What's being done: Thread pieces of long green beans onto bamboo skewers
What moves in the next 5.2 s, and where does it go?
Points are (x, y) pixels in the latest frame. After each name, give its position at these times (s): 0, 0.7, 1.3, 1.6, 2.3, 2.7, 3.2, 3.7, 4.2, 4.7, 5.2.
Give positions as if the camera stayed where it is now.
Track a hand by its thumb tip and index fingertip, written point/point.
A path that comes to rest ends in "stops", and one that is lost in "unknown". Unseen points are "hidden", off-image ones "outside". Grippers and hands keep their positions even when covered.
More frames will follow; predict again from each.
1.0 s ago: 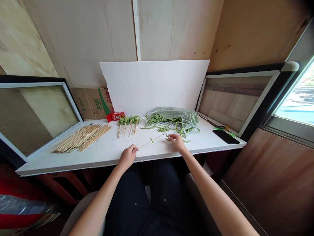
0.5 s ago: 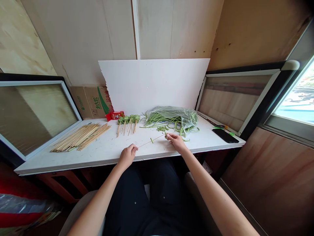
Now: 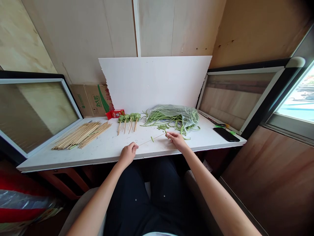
green bean piece: (166, 133) (165, 134) (165, 134) (165, 134) (165, 132) (166, 132) (166, 133) (165, 133) (165, 134) (157, 138) (157, 139)
right hand: (167, 134)/(166, 133) (166, 135)/(166, 136) (166, 135)/(165, 136) (166, 136)/(165, 136) (166, 133)/(165, 135) (167, 132)/(166, 134) (166, 134)/(166, 136) (166, 134)/(166, 136) (165, 136)/(165, 137) (159, 139)/(160, 141) (157, 140)/(157, 141)

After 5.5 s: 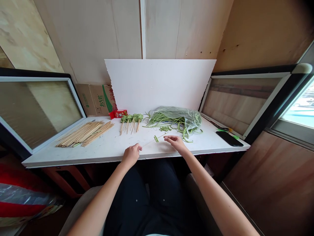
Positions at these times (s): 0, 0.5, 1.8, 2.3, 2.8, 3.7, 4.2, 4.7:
right hand: (165, 139)/(164, 139) (174, 139)/(172, 139) (169, 137)/(167, 136) stops

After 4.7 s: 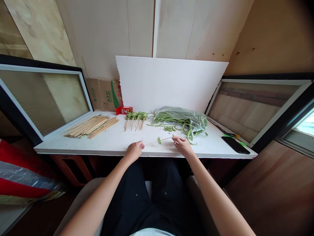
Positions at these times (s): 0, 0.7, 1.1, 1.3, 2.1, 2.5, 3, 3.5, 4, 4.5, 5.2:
green bean piece: (173, 136) (172, 137) (165, 140) (164, 138) (162, 137) (160, 134) (157, 136) stops
green bean piece: hidden hidden hidden hidden hidden (180, 137) (171, 133) (169, 134) stops
right hand: (174, 137)/(173, 137) (173, 138)/(173, 139) (165, 140)/(166, 142) (164, 141)/(164, 140) (167, 140)/(166, 137) (180, 135)/(180, 138) (172, 133)/(170, 133) (170, 136)/(168, 136) stops

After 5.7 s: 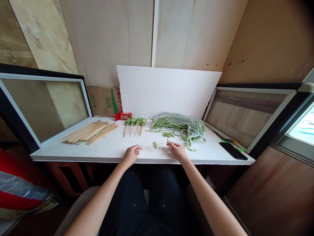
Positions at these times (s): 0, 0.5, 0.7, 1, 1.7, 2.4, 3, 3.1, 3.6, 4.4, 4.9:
green bean piece: (168, 141) (167, 141) (167, 139) (166, 136) (163, 139) (158, 140) stops
right hand: (169, 142)/(168, 143) (167, 141)/(167, 143) (167, 140)/(167, 142) (166, 136)/(166, 140) (163, 139)/(163, 143) (159, 140)/(158, 143) (160, 138)/(160, 140) (163, 137)/(162, 139) (174, 142)/(175, 144) (167, 136)/(166, 138) (167, 137)/(166, 138)

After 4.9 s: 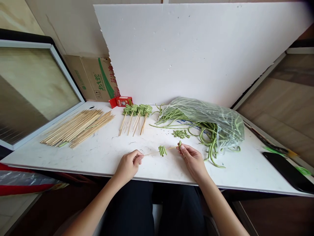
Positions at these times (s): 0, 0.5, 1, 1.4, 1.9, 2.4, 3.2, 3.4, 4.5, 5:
green bean piece: (161, 151) (161, 152) (161, 152) (161, 152) (161, 153) (160, 154) (162, 157) (162, 156) (160, 151) (161, 152)
green bean piece: (163, 150) (163, 151) (162, 151) (162, 152) (162, 153) (162, 154) (163, 157) (163, 155) (161, 150) (163, 151)
green bean piece: (180, 145) (180, 145) (179, 145) (179, 145) (178, 146) (178, 149) (166, 155) (166, 153) (165, 149) (166, 150)
green bean piece: (189, 152) (189, 152) (189, 152) (189, 152) (189, 152) (189, 152) (189, 152) (189, 152) (184, 149) (180, 146)
right hand: (181, 147)/(177, 146) (182, 147)/(177, 146) (181, 148)/(178, 147) (180, 149)/(178, 149) (179, 149)/(177, 151) (178, 151)/(178, 155) (166, 156)/(166, 158) (165, 156)/(166, 159) (185, 151)/(185, 153) (182, 149)/(179, 150)

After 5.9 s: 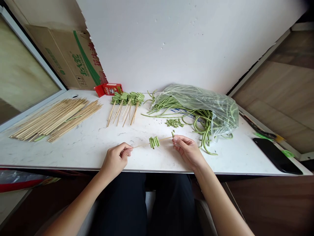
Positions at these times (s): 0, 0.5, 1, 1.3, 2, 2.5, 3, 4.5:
green bean piece: (173, 135) (174, 133) (173, 134) (173, 134) (173, 134) (173, 135) (173, 135) (159, 145)
right hand: (174, 138)/(173, 139) (176, 137)/(174, 138) (175, 138)/(174, 138) (175, 137)/(174, 138) (173, 139)/(174, 140) (173, 139)/(174, 140) (174, 139)/(174, 139) (159, 147)/(159, 147)

